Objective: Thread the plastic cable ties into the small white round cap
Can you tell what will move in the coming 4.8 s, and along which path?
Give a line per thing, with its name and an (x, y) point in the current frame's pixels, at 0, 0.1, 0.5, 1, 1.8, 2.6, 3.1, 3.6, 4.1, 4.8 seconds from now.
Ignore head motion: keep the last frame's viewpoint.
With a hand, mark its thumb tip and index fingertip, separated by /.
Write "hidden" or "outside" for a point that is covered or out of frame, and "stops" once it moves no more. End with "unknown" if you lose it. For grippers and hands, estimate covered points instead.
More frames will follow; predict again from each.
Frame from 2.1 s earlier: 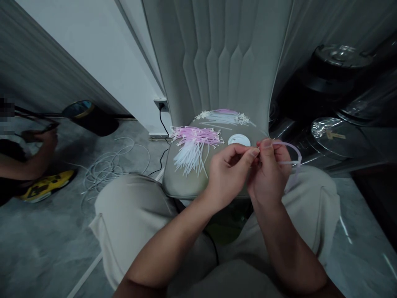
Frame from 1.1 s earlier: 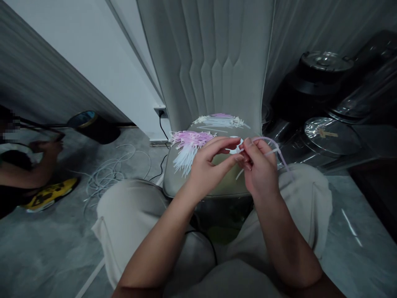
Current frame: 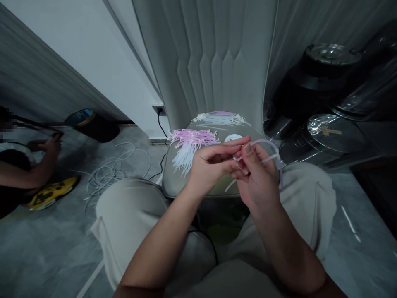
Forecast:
pink plastic cable tie: (267, 142) (265, 140) (264, 140) (263, 140) (261, 139) (246, 145) (246, 145) (242, 156) (251, 152) (265, 150)
white plastic cable tie: (249, 167) (249, 167) (247, 167) (247, 169) (251, 163) (238, 174) (237, 174) (236, 176) (237, 179) (244, 175)
left hand: (241, 167)/(239, 152) (244, 168)/(241, 148) (249, 167)/(246, 143) (247, 166)/(247, 148) (236, 152)/(241, 143) (215, 151)/(216, 139) (215, 154)/(218, 147) (216, 160)/(222, 163) (216, 164)/(223, 151) (228, 172)/(229, 168)
right hand: (246, 143)/(243, 158) (244, 142)/(241, 159) (242, 141)/(239, 158) (242, 144)/(239, 160) (242, 139)/(238, 153) (250, 134)/(239, 144) (247, 135)/(239, 145) (225, 153)/(223, 150) (235, 145)/(234, 150) (248, 139)/(246, 144)

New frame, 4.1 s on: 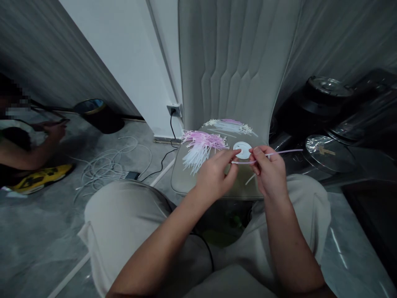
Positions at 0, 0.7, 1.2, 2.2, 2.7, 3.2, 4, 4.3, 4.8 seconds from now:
pink plastic cable tie: (268, 155) (279, 154) (272, 164) (266, 167) (281, 172) (284, 168) (281, 167) (279, 167) (276, 173)
white plastic cable tie: (253, 176) (258, 174) (256, 178) (253, 179) (253, 180) (249, 184) (247, 186) (247, 186) (251, 181)
left hand: (235, 162)/(242, 152) (245, 170)/(244, 168) (238, 167)/(232, 178) (239, 163)/(236, 173) (239, 166)/(239, 175) (240, 168)/(238, 179) (239, 166)/(237, 178) (240, 166)/(237, 177) (237, 158)/(233, 174)
right hand: (254, 147)/(251, 152) (265, 144)/(262, 149) (243, 165)/(240, 160) (242, 165)/(241, 165) (242, 166)/(244, 165) (242, 167)/(245, 166) (240, 165)/(242, 166) (239, 165)/(241, 165) (242, 163)/(244, 163)

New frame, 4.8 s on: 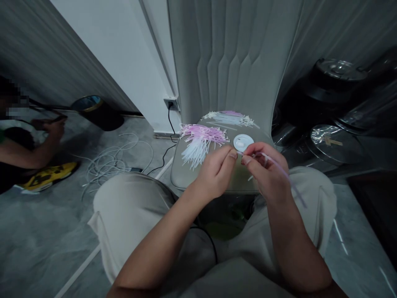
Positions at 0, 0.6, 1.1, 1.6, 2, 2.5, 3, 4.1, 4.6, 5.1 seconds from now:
pink plastic cable tie: (279, 167) (271, 171) (270, 174) (270, 176) (264, 164) (279, 157) (261, 145) (251, 156) (248, 154) (239, 153)
white plastic cable tie: (252, 176) hidden hidden hidden hidden (252, 175) (252, 168) (235, 174) stops
left hand: (237, 152)/(233, 169) (237, 152)/(233, 169) (236, 153)/(232, 170) (238, 154)/(233, 172) (235, 152)/(232, 165) (230, 162)/(234, 158) (239, 147)/(242, 145) (239, 158)/(242, 159) (238, 158)/(240, 158) (235, 155)/(235, 156)
right hand: (242, 157)/(244, 157) (243, 158)/(244, 157) (242, 160)/(242, 157) (243, 161)/(242, 158) (238, 154)/(238, 153) (259, 140)/(255, 156) (242, 137)/(239, 149) (252, 144)/(237, 146) (243, 146)/(243, 160) (253, 139)/(247, 153)

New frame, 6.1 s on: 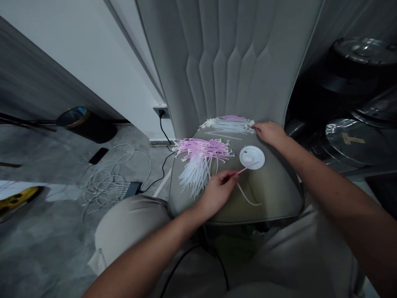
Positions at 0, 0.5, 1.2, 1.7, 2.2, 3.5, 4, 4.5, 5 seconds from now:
pink plastic cable tie: (243, 170) (240, 173) (237, 183) (238, 188) (242, 182) (240, 176) (238, 180) stops
small white cap: hidden (260, 123) (268, 169) (264, 171) (268, 173) (259, 175) (252, 179) stops
left hand: (238, 176)/(241, 175) (235, 176)/(239, 176) (234, 183)/(239, 179) (237, 190)/(237, 185) (241, 185)/(238, 187) (248, 177)/(249, 177) (249, 181)/(249, 182) (249, 180)/(247, 184) (250, 183)/(249, 186)
right hand: (256, 129)/(252, 128) (261, 125)/(260, 125) (269, 168)/(270, 174) (265, 174)/(270, 179) (272, 172)/(269, 167) (262, 176)/(261, 176) (251, 182)/(253, 181) (250, 184)/(251, 185) (250, 183)/(252, 185)

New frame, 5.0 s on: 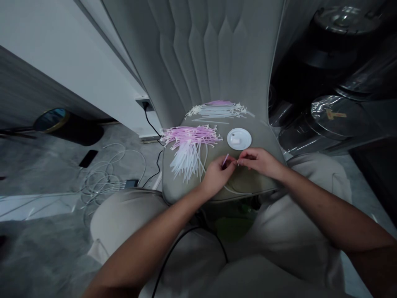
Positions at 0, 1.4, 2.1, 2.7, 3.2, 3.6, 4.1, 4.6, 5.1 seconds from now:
pink plastic cable tie: (225, 161) (226, 161) (237, 165) (234, 165) (234, 164) (237, 162) (239, 153) (266, 155) (246, 134)
small white cap: (238, 161) (236, 158) (240, 153) (237, 164) (237, 162) (240, 160) (251, 153) (298, 143) (283, 127)
left hand: (236, 162)/(236, 166) (235, 159)/(234, 164) (237, 163)/(238, 168) (233, 161)/(234, 167) (237, 164)/(240, 168) (237, 163)/(242, 164) (242, 152)/(244, 156) (268, 152)/(271, 155) (242, 128)/(235, 166)
right hand: (236, 162)/(239, 164) (236, 160)/(235, 161) (240, 154)/(242, 156) (237, 163)/(237, 164) (238, 162)/(239, 163) (240, 160)/(240, 162) (253, 151)/(253, 152) (306, 143)/(303, 136) (289, 124)/(293, 126)

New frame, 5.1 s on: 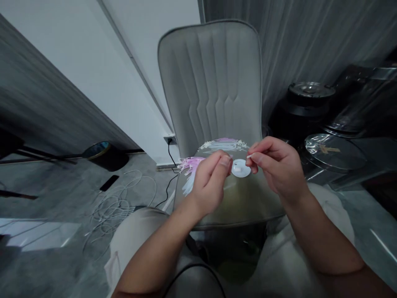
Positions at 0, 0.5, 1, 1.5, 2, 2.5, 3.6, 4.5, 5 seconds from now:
pink plastic cable tie: (231, 159) (240, 159) (240, 164) (239, 166) (239, 167) (238, 167) hidden hidden hidden
white plastic cable tie: hidden hidden hidden (229, 198) (226, 202) (225, 205) hidden hidden hidden
small white cap: (249, 156) (243, 157) (243, 162) (242, 163) (241, 165) (240, 164) (236, 162) stops
left hand: (228, 156)/(227, 175) (236, 160)/(239, 175) (237, 165)/(238, 183) (237, 166)/(238, 185) (237, 167)/(237, 185) (236, 165)/(234, 183) (232, 162)/(230, 180) stops
right hand: (250, 155)/(254, 156) (243, 154)/(247, 156) (244, 159)/(248, 161) (243, 160)/(247, 162) (243, 162)/(247, 165) (241, 161)/(245, 165) (237, 159)/(243, 163) (237, 159)/(243, 164) (237, 160)/(237, 159)

